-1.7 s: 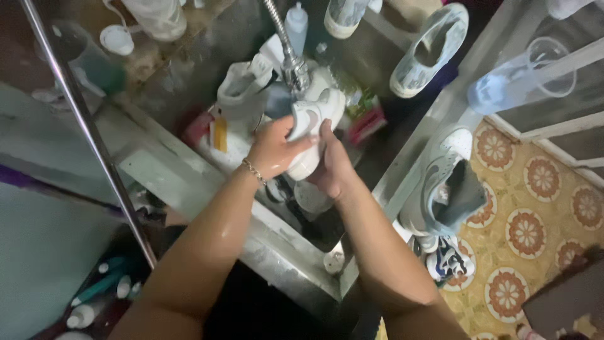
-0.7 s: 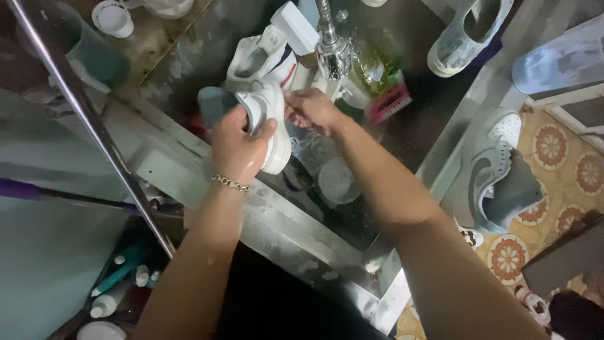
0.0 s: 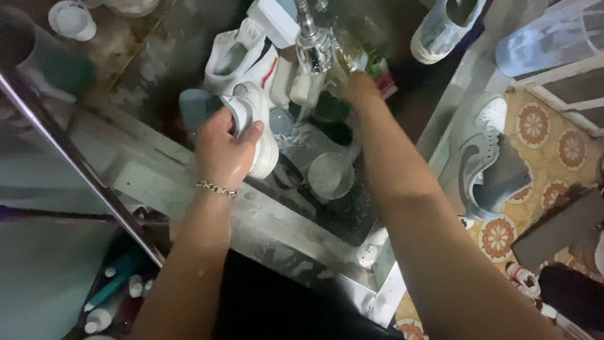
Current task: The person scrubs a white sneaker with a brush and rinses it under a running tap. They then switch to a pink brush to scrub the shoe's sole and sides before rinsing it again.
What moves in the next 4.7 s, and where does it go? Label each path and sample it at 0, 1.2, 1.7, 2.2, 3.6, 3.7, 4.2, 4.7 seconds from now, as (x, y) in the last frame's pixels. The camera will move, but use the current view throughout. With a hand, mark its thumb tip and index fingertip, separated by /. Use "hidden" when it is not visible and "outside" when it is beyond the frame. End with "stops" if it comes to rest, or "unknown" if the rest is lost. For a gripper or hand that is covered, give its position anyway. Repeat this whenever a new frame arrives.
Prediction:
white sneaker with light blue lining: (251, 127) (276, 150) (290, 198) (339, 281) (349, 290) (358, 273) (360, 278) (355, 280)
pink scrub brush: (384, 83) (340, 126) (326, 177) (386, 296) (413, 331) (436, 274) (434, 303) (427, 314)
left hand: (261, 123)/(246, 121) (285, 170)/(268, 133) (295, 236)/(275, 178) (362, 280)/(351, 243) (374, 295)/(360, 251) (369, 295)/(357, 259) (370, 297)/(366, 262) (365, 295)/(359, 258)
right hand: (348, 91)/(353, 87) (319, 136)/(355, 116) (329, 183)/(337, 176) (359, 284)/(359, 238) (375, 305)/(368, 262) (388, 270)/(387, 233) (384, 294)/(376, 261) (383, 301)/(371, 267)

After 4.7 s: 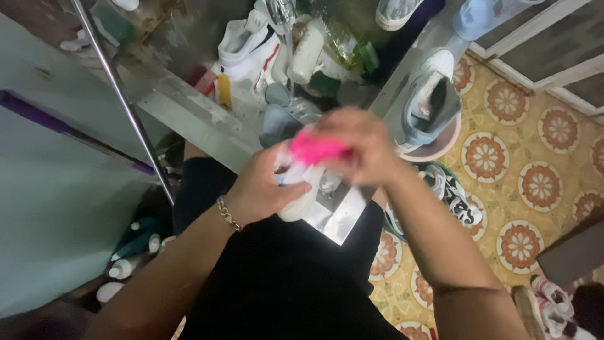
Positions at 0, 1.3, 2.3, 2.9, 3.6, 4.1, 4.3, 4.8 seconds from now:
white sneaker with light blue lining: (300, 175) (303, 151) (296, 154) (262, 129) (255, 145) (254, 143) (257, 157) (260, 159)
pink scrub brush: (319, 148) (300, 175) (298, 173) (327, 101) hidden hidden hidden (298, 142)
left hand: (306, 185)/(306, 159) (311, 196)/(305, 157) (301, 195)/(299, 171) (255, 175)/(260, 155) (226, 181)/(228, 166) (220, 179)/(228, 169) (223, 176)/(220, 180) (246, 159)/(232, 125)
right hand: (308, 171)/(302, 148) (298, 186)/(298, 158) (296, 179)/(298, 156) (323, 118)/(333, 103) (317, 150)/(311, 145) (386, 105)/(379, 102) (327, 112)/(324, 108) (274, 167)/(285, 152)

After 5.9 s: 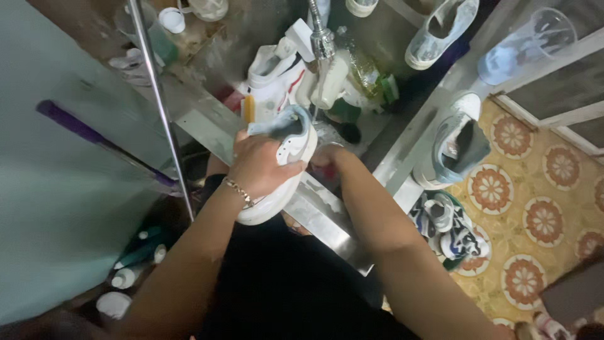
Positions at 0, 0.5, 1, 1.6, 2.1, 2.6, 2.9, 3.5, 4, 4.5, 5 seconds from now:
white sneaker with light blue lining: (281, 162) (277, 161) (300, 164) (296, 167) (292, 167) (292, 155) (292, 157) (295, 165) (295, 166) (290, 162) (292, 157)
pink scrub brush: (327, 171) (356, 130) (348, 151) (345, 161) (343, 162) (325, 178) (334, 172) (345, 163) (342, 167) (327, 177) (325, 180)
left hand: (308, 162)/(282, 161) (291, 156)/(273, 138) (311, 181)/(318, 147) (306, 184)/(313, 155) (306, 179)/(313, 155) (307, 188)/(317, 154) stops
right hand: (317, 174)/(321, 174) (355, 134)/(369, 123) (329, 161)/(345, 142) (324, 171)/(336, 163) (320, 174)/(329, 168) (307, 193)/(317, 175) (313, 186)/(323, 170) (319, 182)/(330, 167) (317, 185)/(326, 169) (311, 192)/(320, 175) (313, 190)/(323, 175)

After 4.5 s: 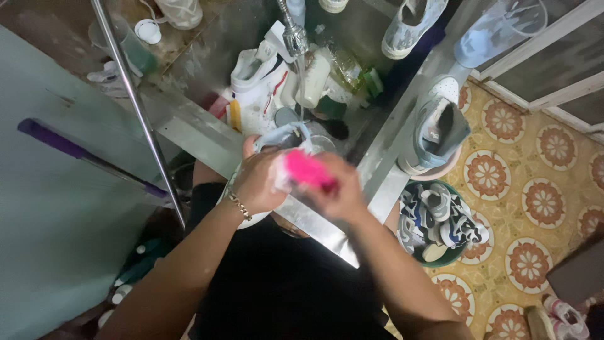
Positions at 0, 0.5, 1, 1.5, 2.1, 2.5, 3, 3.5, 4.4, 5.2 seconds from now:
white sneaker with light blue lining: (274, 159) (275, 155) (278, 164) (282, 165) (284, 151) (291, 119) (289, 72) (256, 78) (311, 110) (311, 110)
pink scrub brush: (309, 171) (305, 174) (314, 156) (338, 124) (344, 159) (344, 160) (323, 149) (307, 159) (328, 140) (325, 147)
left hand: (297, 188)/(300, 150) (296, 186)/(298, 153) (295, 185)/(300, 157) (299, 194)/(306, 176) (273, 176)/(245, 152) (274, 123)/(291, 118) (297, 108)/(269, 67) (246, 91)/(240, 81) (295, 97)/(306, 103) (299, 94)/(304, 93)
right hand: (295, 187)/(303, 169) (294, 185)/(304, 169) (305, 167)/(314, 149) (308, 151)/(336, 119) (325, 179)/(331, 165) (324, 169)/(337, 152) (325, 164)/(332, 154) (308, 160)/(313, 149) (317, 155)/(326, 151) (320, 156)/(328, 146)

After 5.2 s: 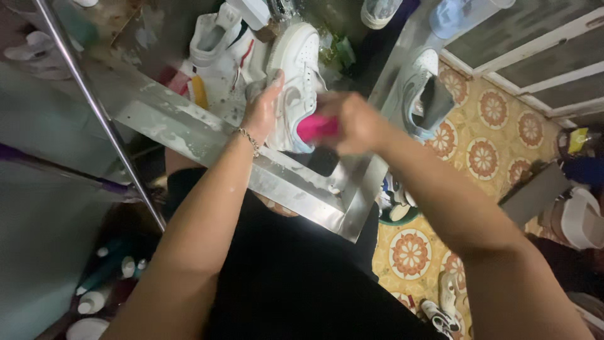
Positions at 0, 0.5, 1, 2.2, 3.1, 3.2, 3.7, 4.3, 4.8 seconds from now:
white sneaker with light blue lining: (293, 87) (291, 90) (298, 92) (292, 96) (293, 85) (294, 80) (306, 88) (316, 98) (316, 99)
pink scrub brush: (318, 127) (317, 124) (337, 105) (316, 112) (321, 97) (316, 107) (322, 134) (344, 133) (325, 149)
left hand: (281, 69)/(283, 67) (287, 69)/(285, 63) (294, 75)/(293, 70) (276, 83)/(283, 75) (278, 85)/(283, 67) (278, 84)/(282, 68) (285, 81)/(290, 71) (302, 82)/(297, 85) (302, 81)/(307, 81)
right hand: (314, 137)/(321, 126) (308, 129)/(317, 121) (323, 122)/(330, 112) (316, 133)/(330, 133) (304, 101)/(316, 91) (301, 114)/(312, 103) (313, 140)/(322, 137) (324, 141)/(329, 132) (317, 144)/(321, 143)

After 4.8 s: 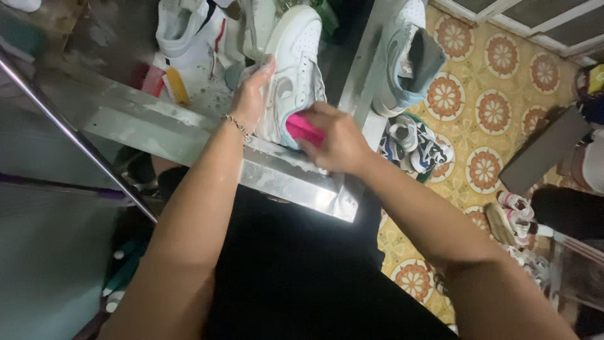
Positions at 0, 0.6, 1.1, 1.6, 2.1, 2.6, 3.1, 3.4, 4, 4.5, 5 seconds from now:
white sneaker with light blue lining: (293, 76) (292, 76) (243, 185) (240, 184) (241, 182) (237, 178) (237, 174) (227, 169) (202, 58) (215, 29) (245, 24)
pink scrub brush: (305, 129) (297, 123) (287, 162) (280, 178) (268, 168) (251, 165) (278, 162) (277, 150) (303, 51) (318, 46) (318, 46)
round grey scrub pad: (234, 76) (234, 76) (234, 76) (234, 76) (234, 76) (234, 76) (234, 76) (234, 76) (234, 76) (234, 76) (250, 76)
left hand: (273, 58)/(280, 57) (270, 68)/(277, 52) (270, 120)/(261, 124) (258, 202)/(239, 153) (259, 190)/(243, 152) (253, 188)/(236, 151) (257, 189)/(237, 150) (246, 184)/(227, 148) (223, 85)/(171, 75) (221, 50)/(197, 36) (245, 45)/(203, 19)
right hand: (295, 125)/(301, 124) (295, 128)/(294, 121) (277, 191)/(277, 175) (278, 202)/(264, 174) (275, 188)/(259, 167) (253, 193)/(230, 177) (268, 189)/(243, 172) (276, 177)/(260, 156) (272, 55)/(283, 51) (251, 101)/(260, 94) (250, 83)/(242, 80)

